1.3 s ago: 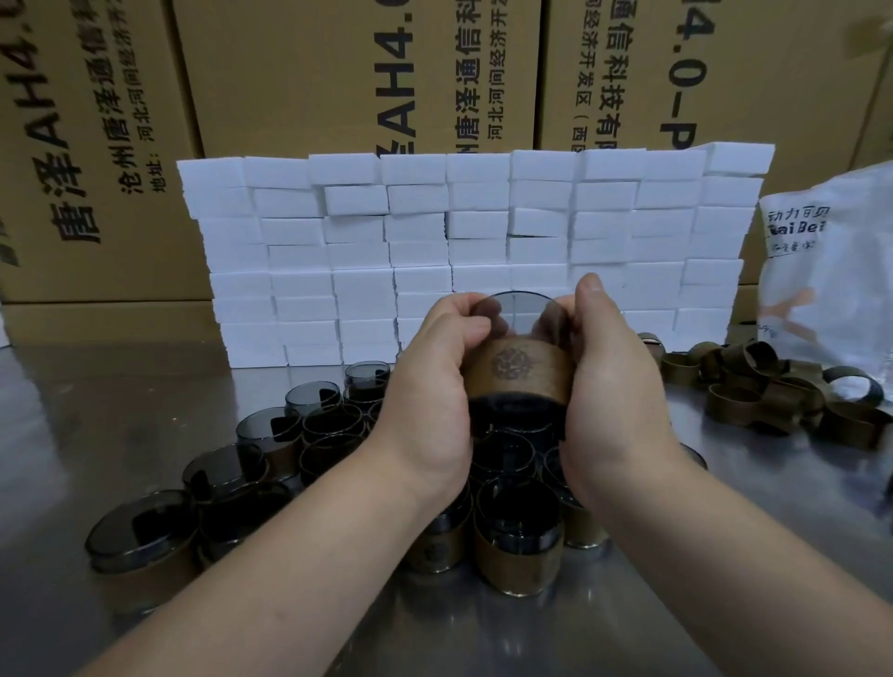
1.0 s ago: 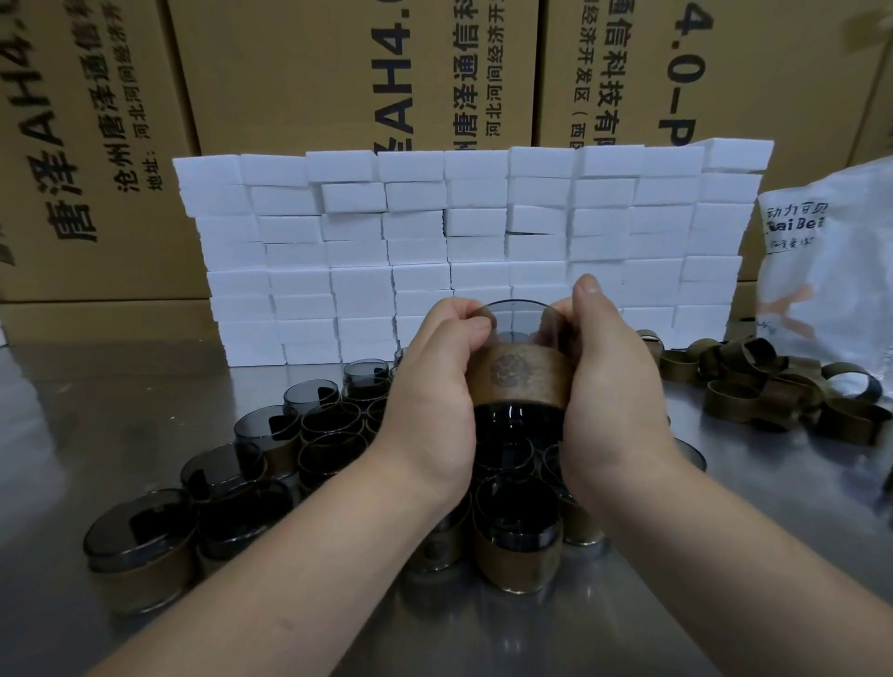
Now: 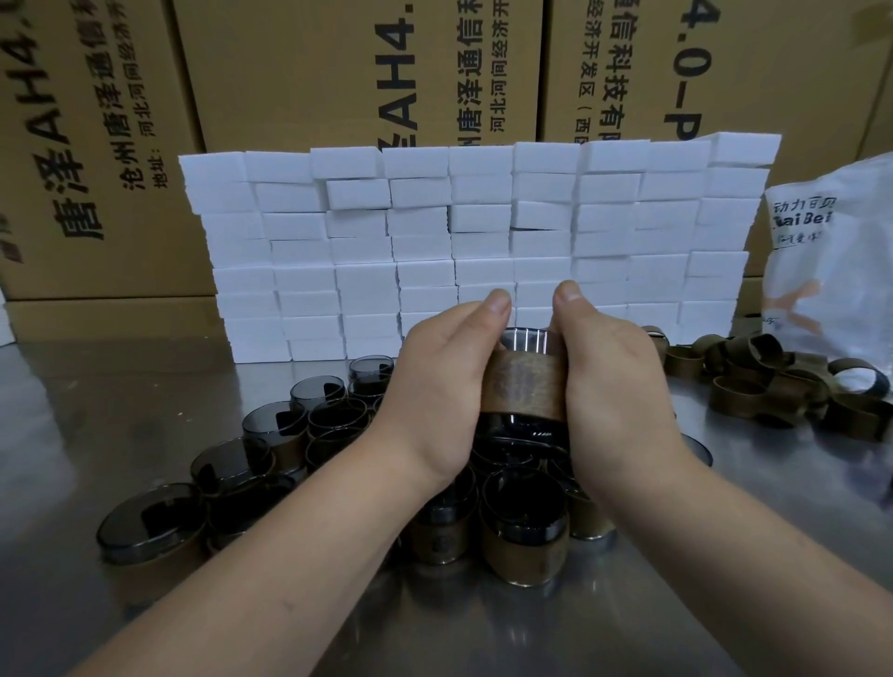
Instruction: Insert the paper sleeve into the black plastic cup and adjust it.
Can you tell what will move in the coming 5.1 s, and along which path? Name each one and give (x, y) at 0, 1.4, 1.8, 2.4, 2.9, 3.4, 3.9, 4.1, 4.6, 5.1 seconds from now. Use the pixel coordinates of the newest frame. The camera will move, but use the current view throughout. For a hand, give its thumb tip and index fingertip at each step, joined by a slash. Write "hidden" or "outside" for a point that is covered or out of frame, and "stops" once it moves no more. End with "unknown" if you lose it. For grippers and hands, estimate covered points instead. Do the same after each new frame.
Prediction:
dark translucent cup with brown sleeve: (525, 388) (511, 324) (499, 329) (503, 330) (523, 368) (523, 376) (504, 317) (490, 326) (482, 287) (465, 333)
left hand: (519, 287)/(494, 360) (479, 275)/(521, 253) (451, 274)/(509, 257) (455, 278)/(507, 263) (497, 283)/(539, 319) (495, 306)/(492, 362) (485, 268)/(477, 306) (481, 280)/(464, 313) (453, 326)/(435, 280) (455, 431)/(439, 389)
right hand: (552, 279)/(576, 355) (474, 341)/(510, 249) (469, 346)/(524, 256) (527, 277)/(489, 261) (561, 283)/(535, 350) (553, 285)/(542, 364) (514, 268)/(482, 264) (497, 305)/(482, 281) (495, 313)/(514, 313) (475, 344)/(490, 346)

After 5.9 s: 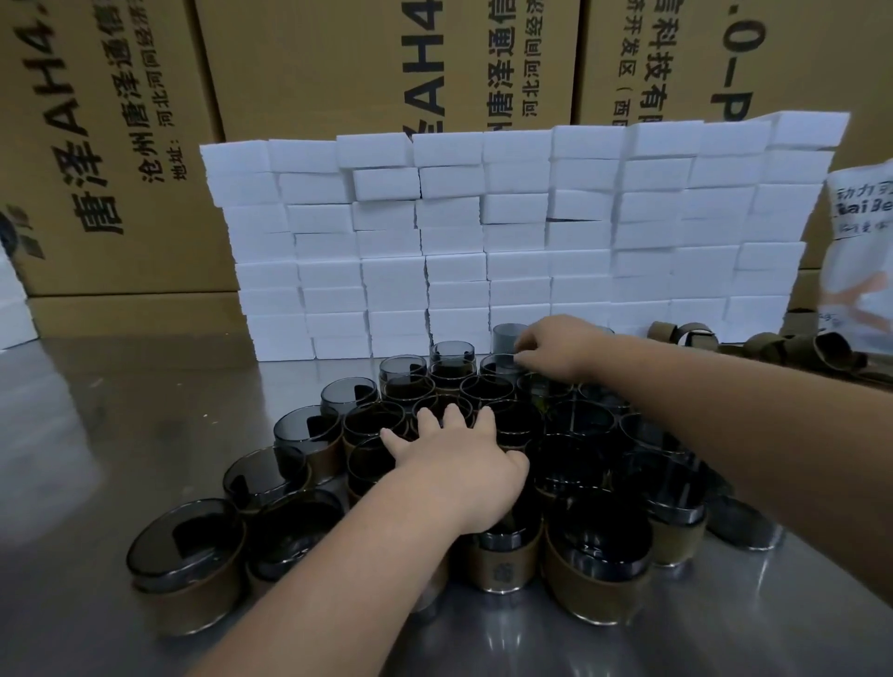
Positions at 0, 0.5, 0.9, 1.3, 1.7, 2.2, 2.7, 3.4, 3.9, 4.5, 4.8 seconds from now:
dark translucent cup: (551, 397) (553, 401) (552, 344) (526, 372) (530, 388) (528, 400) (526, 400) (527, 400) (530, 404) (545, 378) (580, 370)
brown paper sleeve: hidden hidden hidden hidden hidden (802, 391) (787, 385) (718, 308) (588, 359) (600, 396) (608, 389)
left hand: (505, 445)/(481, 397) (500, 446)/(480, 396) (503, 441)/(481, 396) (548, 408)/(468, 307) (560, 427)/(514, 340) (553, 438)/(512, 357) (553, 439)/(513, 368) (554, 440)/(511, 363) (555, 439)/(515, 365) (568, 408)/(530, 317) (586, 423)/(559, 302)
right hand: (515, 352)/(514, 356) (534, 390)/(542, 399) (565, 307)/(546, 314) (534, 337)/(527, 354) (601, 317)/(593, 332) (779, 407)/(793, 358) (772, 397)/(782, 377) (721, 307)/(705, 311) (587, 361)/(609, 333) (606, 375)/(558, 345) (628, 374)/(576, 321)

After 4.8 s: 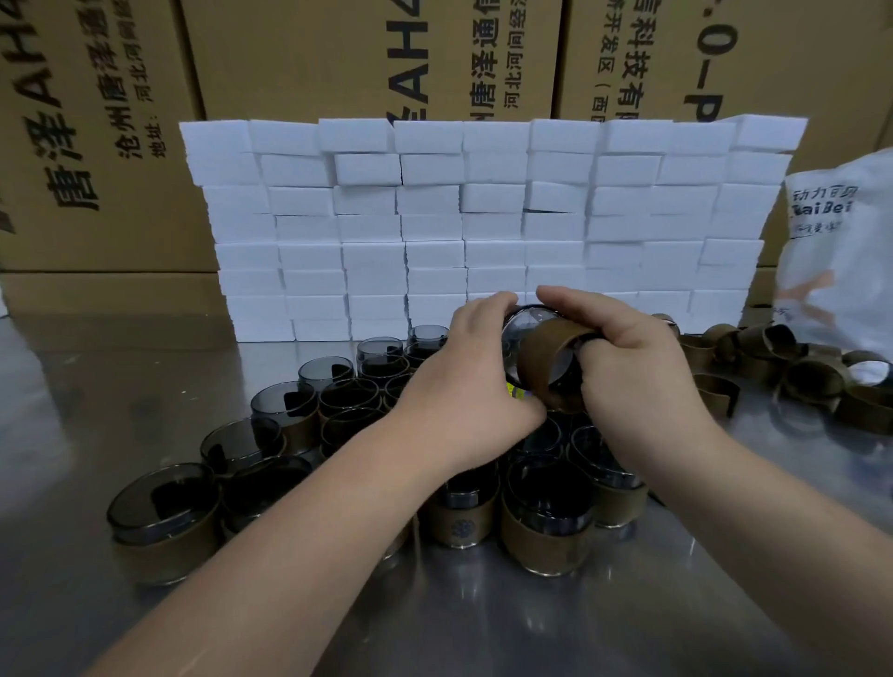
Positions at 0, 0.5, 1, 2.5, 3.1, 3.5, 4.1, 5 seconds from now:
dark translucent cup: (529, 343) (547, 350) (529, 308) (522, 307) (517, 313) (535, 333) (536, 352) (539, 359)
brown paper sleeve: (558, 363) (556, 350) (537, 305) (523, 297) (525, 300) (541, 314) (538, 343) (540, 354)
left hand: (541, 396)/(521, 285) (548, 344)/(531, 293) (505, 323)/(523, 266) (485, 293)/(482, 261) (479, 274)/(491, 253) (495, 308)/(520, 287) (507, 309)/(507, 336) (505, 309)/(491, 348)
right hand: (580, 352)/(530, 300) (576, 348)/(542, 297) (521, 351)/(548, 258) (534, 348)/(543, 270) (519, 356)/(539, 263) (560, 282)/(502, 312) (568, 301)/(518, 334) (570, 305)/(533, 347)

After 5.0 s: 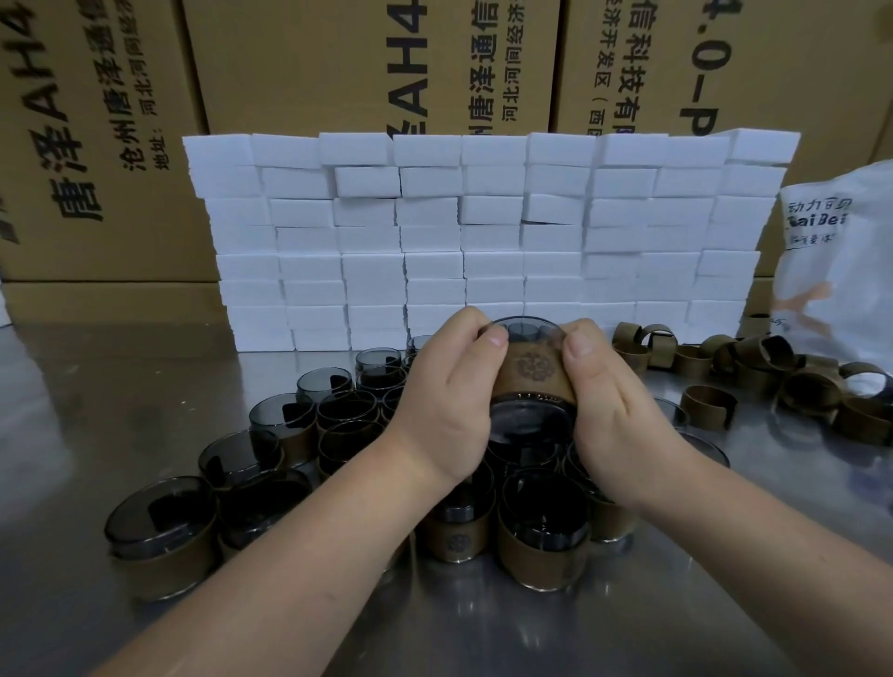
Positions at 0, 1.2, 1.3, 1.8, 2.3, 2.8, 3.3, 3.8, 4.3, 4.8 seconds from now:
dark translucent cup: (530, 377) (533, 378) (519, 367) (507, 364) (537, 332) (503, 364) (504, 381) stops
brown paper sleeve: (532, 371) (533, 373) (519, 361) (506, 376) (522, 344) (499, 378) (501, 393) stops
brown paper sleeve: (707, 408) (707, 408) (707, 408) (707, 408) (707, 408) (707, 408) (707, 408) (701, 404) (698, 402) (702, 368)
left hand: (499, 326)/(485, 364) (513, 324)/(494, 371) (496, 307)/(479, 352) (478, 286)/(502, 324) (504, 436)/(487, 397) stops
right hand: (561, 323)/(528, 361) (568, 332)/(550, 375) (550, 313)/(531, 358) (506, 370)/(499, 327) (530, 351)/(548, 353) (509, 370)/(513, 370) (503, 380)/(514, 386) (587, 325)/(582, 331) (686, 417)/(690, 377) (698, 362)/(706, 373)

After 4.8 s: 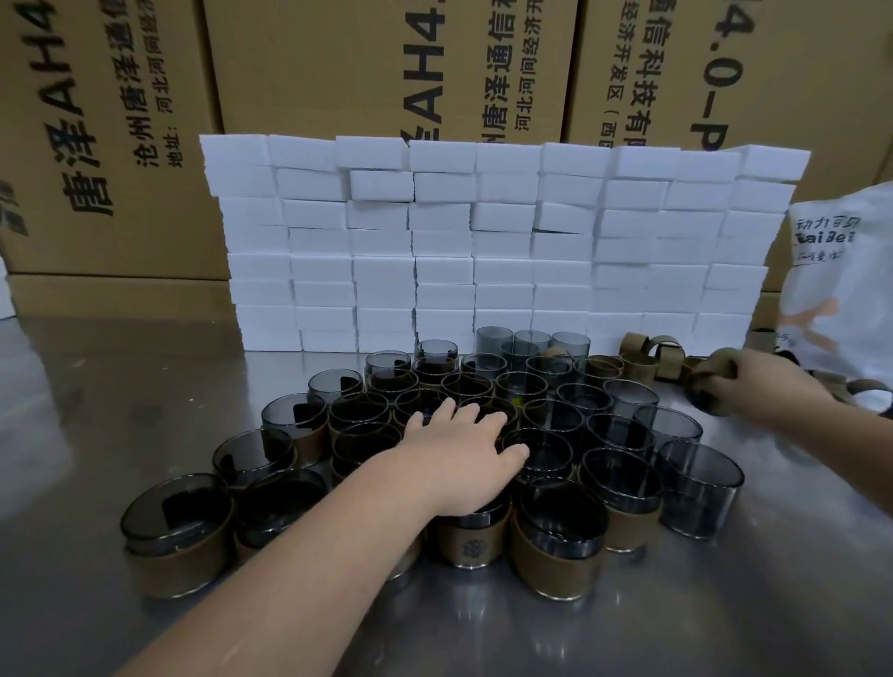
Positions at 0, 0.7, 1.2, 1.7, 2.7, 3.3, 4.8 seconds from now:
dark translucent cup: (583, 402) (580, 402) (578, 403) (569, 341) (513, 312) (545, 320) (523, 302)
brown paper sleeve: (716, 381) (561, 362) (550, 370) (639, 269) (570, 325) (567, 332) (530, 288)
left hand: (521, 442)/(502, 405) (522, 442)/(502, 405) (523, 441)/(501, 405) (546, 418)/(504, 331) (553, 347)/(485, 242) (561, 324)/(504, 248) (487, 283)/(486, 250)
right hand: (709, 375)/(717, 386) (565, 341)/(573, 391) (563, 347)/(565, 378) (631, 288)/(583, 305) (573, 315)/(544, 305) (573, 331)/(527, 290) (523, 325)/(547, 274)

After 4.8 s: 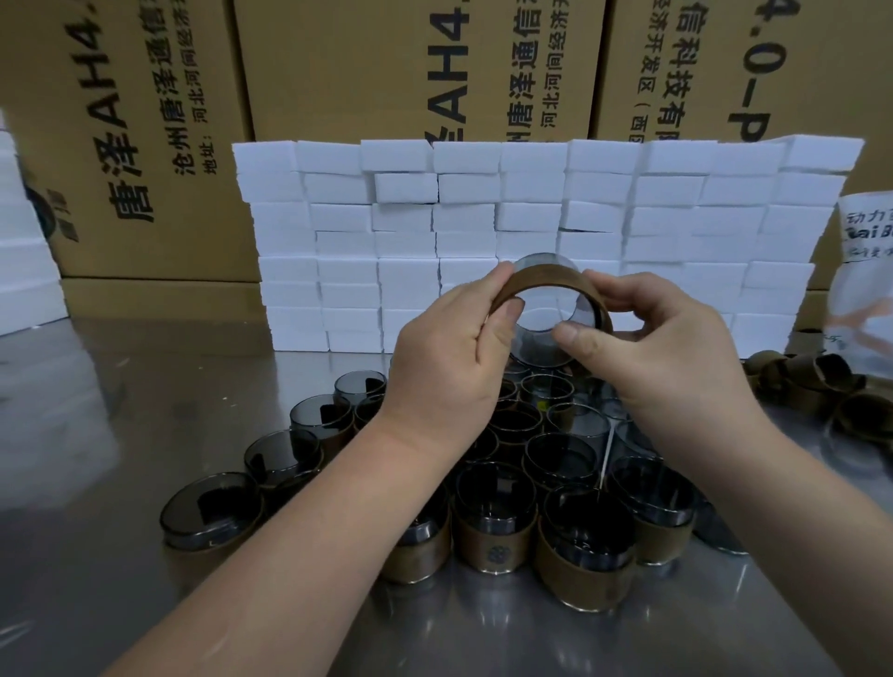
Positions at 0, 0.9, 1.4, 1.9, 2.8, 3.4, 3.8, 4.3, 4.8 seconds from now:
dark translucent cup: (547, 310) (554, 333) (586, 356) (585, 361) (581, 376) (589, 389) (595, 408) (600, 416) (596, 416)
brown paper sleeve: (553, 300) (554, 326) (588, 364) (585, 379) (579, 384) (588, 405) (594, 419) stops
left hand: (510, 290)/(509, 255) (517, 287)/(556, 312) (551, 295)/(568, 307) (557, 303)/(591, 309) (508, 271)/(594, 310) (522, 285)/(575, 350) (546, 297)/(571, 378) (580, 300)/(583, 370) (571, 297)/(574, 389)
right hand: (547, 332)/(572, 280) (588, 293)/(552, 283) (609, 276)/(556, 315) (634, 273)/(564, 317) (647, 274)/(586, 339) (664, 278)/(591, 357) (660, 297)/(609, 385) (646, 306)/(619, 403) (645, 299)/(609, 398)

